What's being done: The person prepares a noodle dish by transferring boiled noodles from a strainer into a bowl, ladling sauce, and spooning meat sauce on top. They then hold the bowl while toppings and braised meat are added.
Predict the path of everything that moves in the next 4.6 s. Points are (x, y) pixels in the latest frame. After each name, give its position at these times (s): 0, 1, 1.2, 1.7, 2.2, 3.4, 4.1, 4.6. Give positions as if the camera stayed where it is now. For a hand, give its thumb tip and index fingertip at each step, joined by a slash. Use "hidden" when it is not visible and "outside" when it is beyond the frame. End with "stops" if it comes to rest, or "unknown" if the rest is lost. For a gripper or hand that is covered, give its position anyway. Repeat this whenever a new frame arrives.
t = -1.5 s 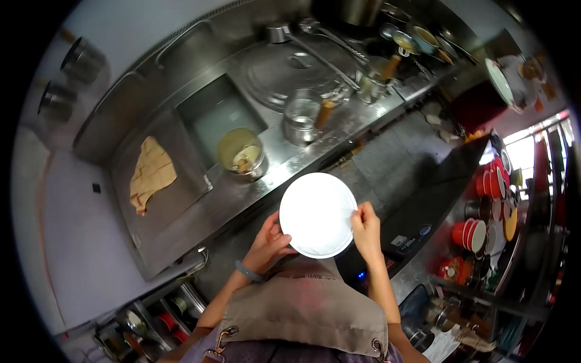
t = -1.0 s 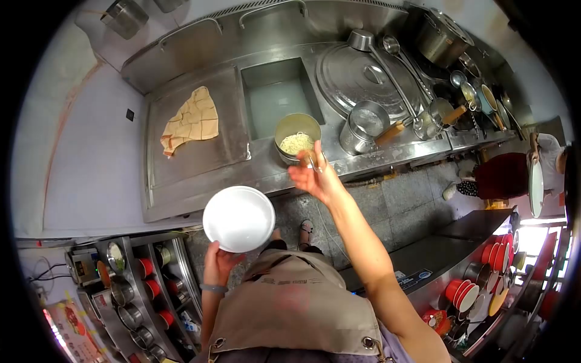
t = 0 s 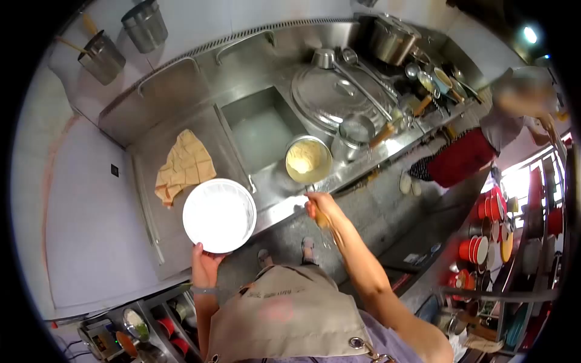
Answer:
red and white paper bowl: (220, 215) (234, 181) (235, 171) (260, 163) (285, 167) (246, 159) (227, 142) (201, 197)
metal noodle strainer with wooden handle: (308, 162) (295, 119) (296, 116) (295, 110) (277, 94) (247, 92) (247, 78) (257, 124)
left hand: (196, 236)/(204, 225) (215, 207)/(218, 198) (217, 202)/(221, 194) (237, 183)/(242, 181) (257, 176)/(264, 175) (222, 175)/(231, 171) (209, 164)/(217, 160) (197, 222)/(197, 213)
right hand: (306, 182)/(305, 187) (305, 145)/(304, 149) (307, 147)/(305, 151) (314, 145)/(312, 142) (319, 138)/(329, 124) (281, 146)/(289, 137) (266, 102)/(265, 108) (272, 125)/(275, 128)

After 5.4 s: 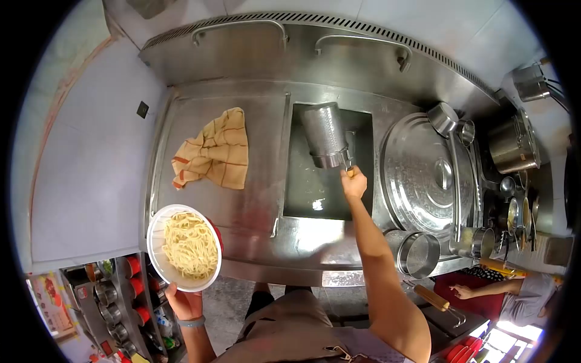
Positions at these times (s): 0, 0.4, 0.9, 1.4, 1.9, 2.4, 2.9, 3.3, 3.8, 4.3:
red and white paper bowl: (185, 248) (195, 241) (173, 243) (159, 247) (168, 275) (172, 307) (154, 350) outside outside outside
metal noodle strainer with wooden handle: (326, 136) (347, 100) (371, 93) (369, 166) (345, 260) (320, 275) hidden hidden hidden hidden
left hand: (172, 282)/(176, 259) (175, 278)/(183, 252) (155, 277)/(163, 252) (141, 273)/(151, 255) (154, 303)/(161, 280) (168, 331)/(173, 315) outside/(163, 355) outside outside outside
right hand: (341, 169)/(347, 169) (358, 146)/(361, 146) (366, 155)/(370, 161) (378, 195)/(373, 207) (366, 291)/(360, 291) (364, 288)/(361, 280) (193, 324)/(198, 327) (135, 350)/(138, 349) (117, 350)/(116, 345) (122, 361)/(120, 360)

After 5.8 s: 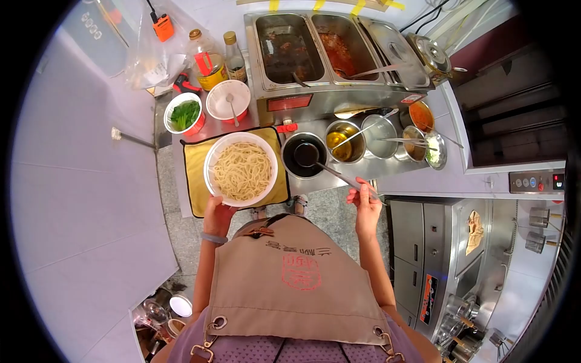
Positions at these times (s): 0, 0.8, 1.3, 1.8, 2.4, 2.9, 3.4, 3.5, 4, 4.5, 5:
red and white paper bowl: (241, 169) (251, 170) (255, 169) (242, 170) (226, 182) (253, 189) (265, 205) (262, 206) (261, 195) (268, 184) (276, 173)
steel sauce ladle: (327, 169) (322, 165) (290, 164) (326, 155) (316, 166) (314, 176) stops
long steel meat sauce ladle: (368, 73) (368, 73) (368, 73) (368, 73) (368, 73) (367, 73) (363, 50) (361, 46) (357, 62) (357, 66) (363, 70)
left hand: (219, 195)/(223, 180) (228, 192)/(233, 180) (231, 193)/(235, 177) (220, 196)/(225, 181) (209, 210)/(212, 190) (254, 223)/(248, 203) (277, 240)/(263, 220) (275, 242)/(260, 221) (270, 231)/(257, 211) (274, 222)/(261, 202) (276, 210)/(267, 191)
right hand: (365, 183)/(357, 177) (384, 181)/(371, 174) (328, 206)/(323, 194) (379, 184)/(369, 175) (350, 181)/(349, 172) (399, 60)/(396, 62) (390, 50)/(384, 43) (386, 47)/(381, 41) (383, 46)/(376, 52) (392, 48)/(384, 53) (407, 58)/(397, 61)

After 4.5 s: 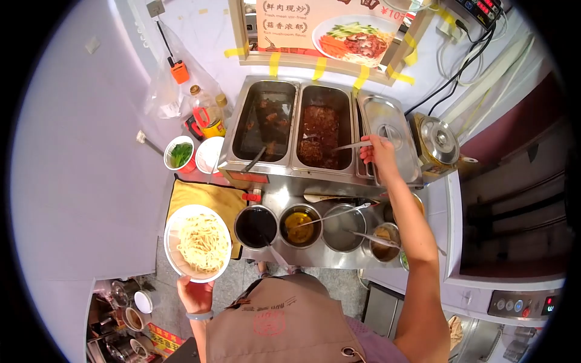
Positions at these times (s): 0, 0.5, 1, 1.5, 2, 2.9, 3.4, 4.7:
red and white paper bowl: (198, 243) (206, 237) (216, 234) (222, 232) (224, 234) (226, 234) (229, 235) (235, 233)
long steel meat sauce ladle: (338, 149) (343, 155) (351, 161) (349, 170) (349, 172) (349, 172) (350, 171) hidden
left hand: (187, 273)/(191, 254) (190, 265)/(197, 248) (196, 262)/(204, 244) (201, 261)/(209, 243) (203, 262)/(211, 244) (203, 261)/(212, 243) (205, 261)/(215, 244) (208, 260)/(218, 243)
right hand: (372, 133)/(363, 138) (388, 146)/(376, 149) (397, 170)/(384, 167) (389, 190)/(377, 184) (387, 195)/(376, 188) stops

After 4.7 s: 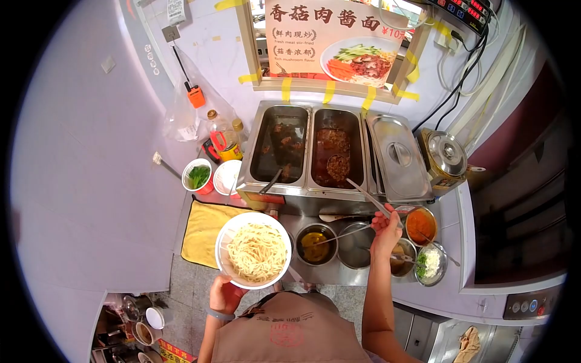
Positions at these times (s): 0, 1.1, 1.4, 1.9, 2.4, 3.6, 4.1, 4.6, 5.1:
red and white paper bowl: (253, 250) (266, 243) (272, 235) (288, 231) (299, 226) (286, 227) (284, 227) stops
long steel meat sauce ladle: hidden (358, 188) (359, 184) (364, 178) (366, 167) (343, 212) stops
left hand: (227, 275)/(237, 260) (238, 273)/(249, 255) (242, 271)/(253, 254) (255, 262)/(265, 247) (268, 253)/(278, 242) (273, 248)/(280, 235) stops

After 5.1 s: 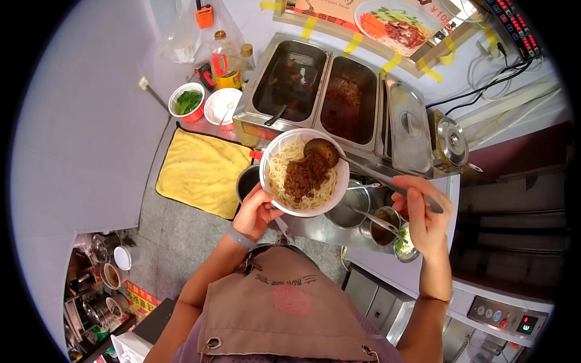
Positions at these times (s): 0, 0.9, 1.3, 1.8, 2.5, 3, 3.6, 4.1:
red and white paper bowl: (304, 172) (319, 169) (317, 174) (204, 186) (156, 181) (125, 141) hidden hidden
long steel meat sauce ladle: (363, 169) (369, 165) (390, 131) (363, 139) (365, 140) (365, 140) hidden hidden
blue curtain panel with red bowl print: hidden hidden hidden hidden hidden (134, 11) (134, 11) outside
left hand: (269, 193)/(277, 179) (269, 196)/(277, 179) (256, 209)/(266, 192) (186, 223)/(192, 212) (177, 194)/(184, 190) (122, 149)/(124, 151) (147, 14)/(151, 14) outside
right hand: (413, 183)/(403, 178) (441, 188)/(425, 181) (446, 153)/(432, 148) (397, 141)/(392, 139) (224, 191)/(237, 181) (130, 100)/(132, 97) outside outside

